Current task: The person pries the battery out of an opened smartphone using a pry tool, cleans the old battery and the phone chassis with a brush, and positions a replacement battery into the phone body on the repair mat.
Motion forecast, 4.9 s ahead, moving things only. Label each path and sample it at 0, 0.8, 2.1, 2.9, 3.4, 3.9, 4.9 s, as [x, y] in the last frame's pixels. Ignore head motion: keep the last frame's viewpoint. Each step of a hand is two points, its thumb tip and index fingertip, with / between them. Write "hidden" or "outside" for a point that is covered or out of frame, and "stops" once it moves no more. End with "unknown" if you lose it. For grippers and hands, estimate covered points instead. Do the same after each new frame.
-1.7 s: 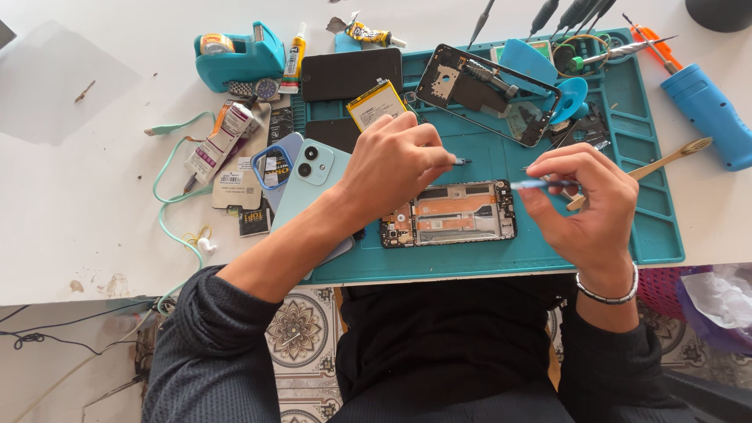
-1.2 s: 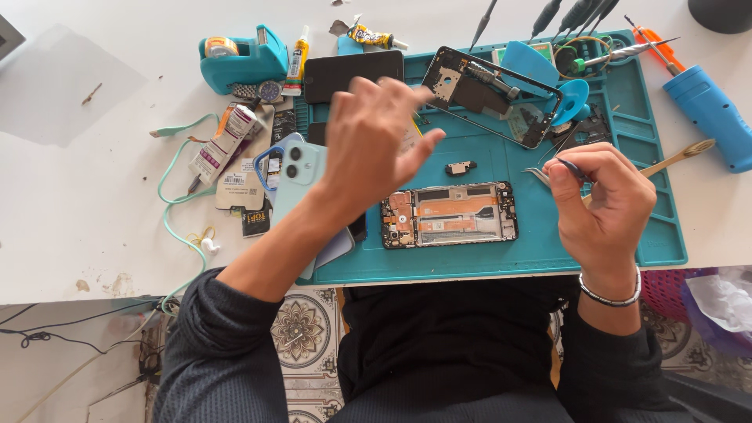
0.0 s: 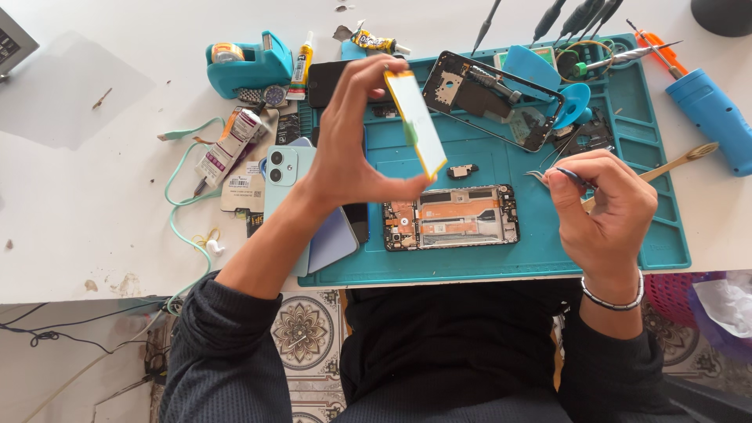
yellow-edged phone battery: [416, 123] [449, 199] [474, 174] [505, 191] [507, 190] [518, 190] [533, 184]
blue-handled pry tool: [573, 177] [524, 211] [522, 225] [577, 218] [581, 219] [594, 220] [617, 212]
lavender-blue phone back cover: [333, 237] [333, 237] [333, 237] [333, 237] [333, 237] [333, 237] [330, 218]
left hand: [428, 171]/[396, 71] [436, 233]/[473, 141] [470, 219]/[464, 128] [454, 182]/[448, 174] [452, 177]/[449, 170] [447, 179]/[440, 177] [315, 208]/[251, 172]
right hand: [549, 167]/[556, 176] [506, 214]/[508, 194] [499, 204]/[532, 183] [553, 180]/[563, 172] [561, 182]/[570, 177] [572, 180]/[580, 181] [590, 172]/[600, 177]

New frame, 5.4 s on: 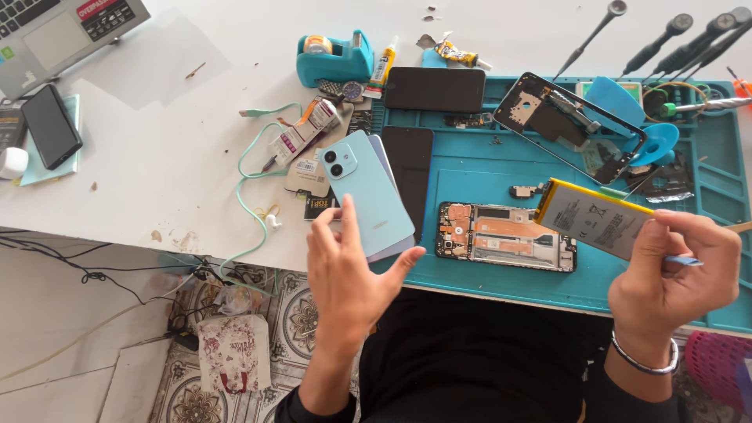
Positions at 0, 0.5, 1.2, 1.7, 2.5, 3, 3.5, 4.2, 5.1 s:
yellow-edged phone battery: [595, 219] [596, 217] [591, 217] [597, 228] [583, 212] [542, 221] [529, 233] [529, 271] [533, 276]
blue-handled pry tool: [681, 261] [683, 261] [679, 267] [698, 296] [684, 265] [618, 240] [583, 235] [584, 314] [740, 324]
opened phone chassis: [506, 236] [506, 236] [506, 236] [510, 236] [524, 222] [516, 237] [501, 230] [516, 228] [516, 228]
light blue Oppo phone: [365, 193] [358, 179] stops
lavender-blue phone back cover: [388, 194] [382, 167] [387, 157] stops
left hand: [424, 248]/[342, 195] [395, 241]/[336, 184] [507, 244]/[459, 167] [513, 266]/[483, 179] [502, 213]/[505, 196] [493, 216]/[487, 211] [480, 208]/[480, 213] [489, 274]/[486, 258] [494, 275]/[496, 263]
right hand: [654, 225]/[663, 226] [653, 226]/[658, 226] [646, 226]/[656, 228] [659, 231]/[672, 233] [645, 210]/[655, 206] [588, 203]/[591, 191] [564, 215]/[567, 206] [546, 279]/[577, 276] outside/[649, 268]

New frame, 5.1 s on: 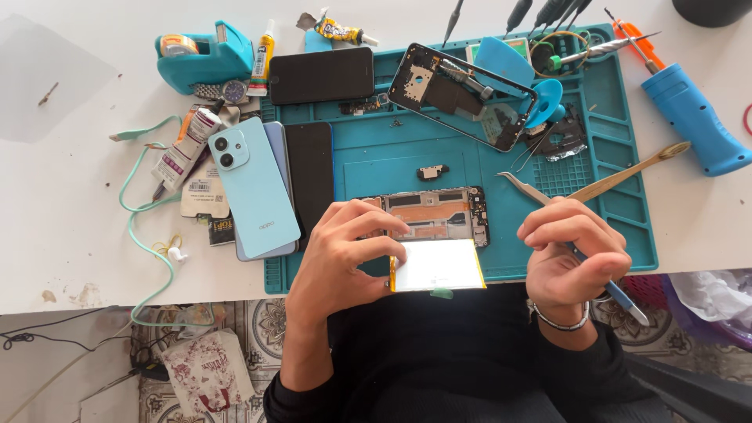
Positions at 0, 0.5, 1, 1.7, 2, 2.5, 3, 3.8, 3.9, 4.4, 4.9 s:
yellow-edged phone battery: [437, 266] [435, 258] [433, 244] [436, 241] [431, 261] [440, 253] [442, 254] [441, 255] [440, 257] [410, 225] [389, 189]
blue-handled pry tool: [611, 286] [582, 259] [599, 181] [608, 210] [618, 205] [639, 225] [631, 243] [653, 181] [638, 206] [621, 228] [545, 242]
bamboo toothbrush: [619, 177] [625, 173] [604, 169] [551, 222] [555, 212] [576, 232] [570, 258] [582, 180] [570, 215] [558, 237] [504, 248]
opened phone chassis: [422, 219] [422, 219] [422, 219] [422, 219] [422, 219] [415, 190] stops
left hand: [402, 271]/[398, 262] [401, 264]/[400, 249] [411, 254]/[405, 235] [412, 253]/[404, 233] [393, 247]/[396, 223] [402, 221]/[390, 206] [402, 228]/[395, 198] [403, 228]/[396, 196] [403, 235]/[407, 191] [377, 229]/[379, 219] [370, 210]/[377, 188]
right hand: [630, 262]/[538, 238] [561, 198]/[544, 200] [582, 187]/[606, 205] [574, 219]/[599, 229] [589, 200]/[603, 212] [599, 228]/[631, 238] [589, 237]/[621, 244] [608, 190]/[632, 210] [600, 203]/[618, 216] [578, 228]/[604, 241] [514, 249]/[542, 254]

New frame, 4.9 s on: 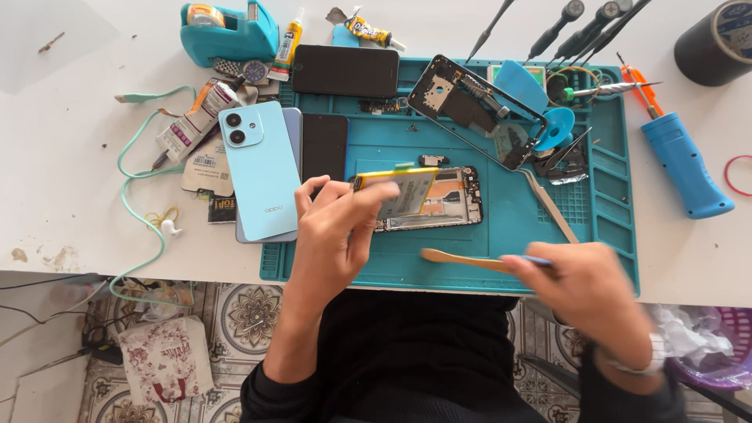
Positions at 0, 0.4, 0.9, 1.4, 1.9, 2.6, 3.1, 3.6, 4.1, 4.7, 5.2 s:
blue-handled pry tool: [537, 262] [621, 252] [619, 252] [613, 239] [617, 241] [623, 243] [635, 238] [621, 236] [535, 239] [492, 242] [456, 262]
bamboo toothbrush: [493, 264] [552, 264] [549, 266] [543, 248] [467, 235] [552, 251] [564, 254] [550, 255] [490, 245] [389, 227] [406, 234]
light blue Oppo phone: [260, 170] [280, 154] [281, 156] [281, 162] stops
left hand: [379, 209]/[390, 189] [408, 230]/[393, 174] [410, 218]/[400, 176] [373, 238]/[355, 209] [354, 265]/[349, 272] [359, 266]/[354, 271] [361, 267]/[356, 271] [360, 266]/[355, 275] [359, 264]/[355, 270] [358, 244]/[356, 250] [371, 253]/[365, 259]
right hand: [508, 265]/[532, 273] [567, 257]/[580, 271] [570, 259]/[578, 269] [565, 247]/[575, 254] [491, 238]/[502, 244] [572, 247]/[581, 263] [589, 249]/[600, 262] [572, 246]/[586, 259] [508, 240]/[522, 240] [503, 247]/[505, 237] [472, 268]/[470, 257]

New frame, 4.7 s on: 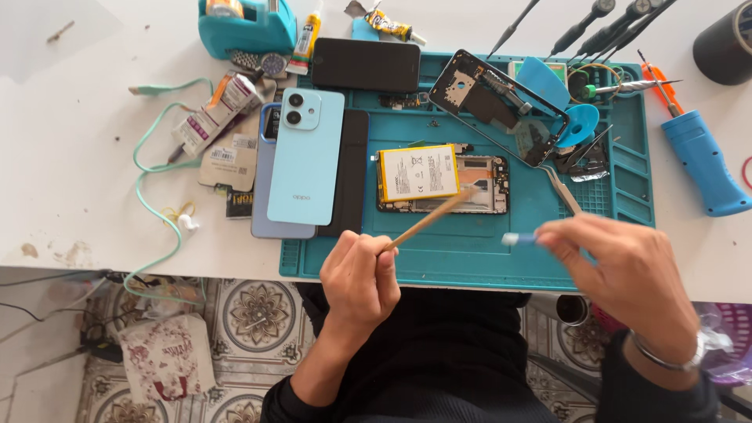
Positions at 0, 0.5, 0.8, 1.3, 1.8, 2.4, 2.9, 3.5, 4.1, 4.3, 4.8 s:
blue-handled pry tool: [525, 239] [486, 259] [493, 259] [493, 259] [492, 259] [505, 223] [499, 227] [503, 223] [496, 226] [508, 229] [498, 236]
bamboo toothbrush: [423, 223] [440, 230] [444, 229] [446, 229] [447, 229] [448, 229] stops
left hand: [392, 240]/[389, 247] [406, 249]/[397, 256] [408, 252]/[399, 256] [409, 251]/[400, 255] [410, 251]/[401, 256] stops
right hand: [538, 244]/[539, 234] [503, 265]/[501, 254] [510, 266]/[506, 253] [511, 264]/[507, 251] [509, 264]/[505, 253] [519, 234]/[520, 228] [515, 237]/[520, 233] [520, 235]/[522, 232] [509, 235]/[517, 234] [513, 234]/[522, 233] [507, 232]/[516, 227]

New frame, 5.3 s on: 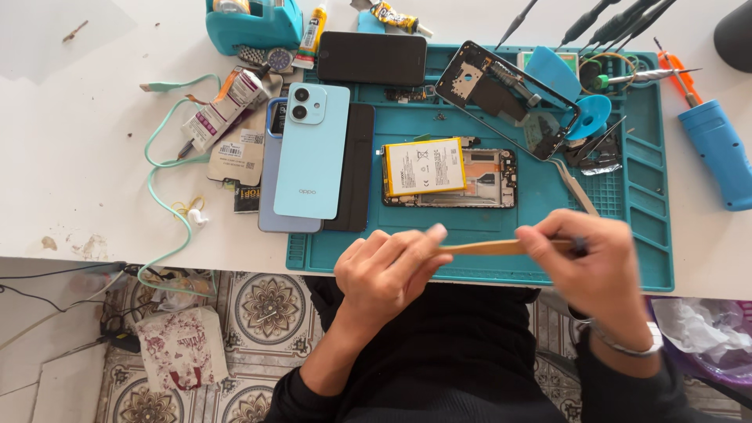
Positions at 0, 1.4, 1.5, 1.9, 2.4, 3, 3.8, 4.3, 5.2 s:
blue-handled pry tool: [573, 244] [595, 219] [640, 216] [514, 239] [525, 250] [571, 237] [602, 249] [695, 232] [679, 233]
bamboo toothbrush: [499, 247] [530, 240] [570, 233] [474, 238] [485, 245] [524, 239] [546, 260] [610, 235] [598, 244]
left hand: [446, 253]/[437, 229] [417, 252]/[410, 256] [420, 250]/[410, 256] [427, 248]/[417, 257] [427, 250]/[415, 259] [429, 250]/[416, 263] stops
right hand: [523, 235]/[528, 238] [558, 213]/[582, 222] [600, 208]/[628, 223] [492, 220]/[530, 236] [499, 227]/[545, 248] [557, 218]/[570, 231] [577, 220]/[607, 237] [671, 202]/[684, 235] [657, 212]/[668, 231]

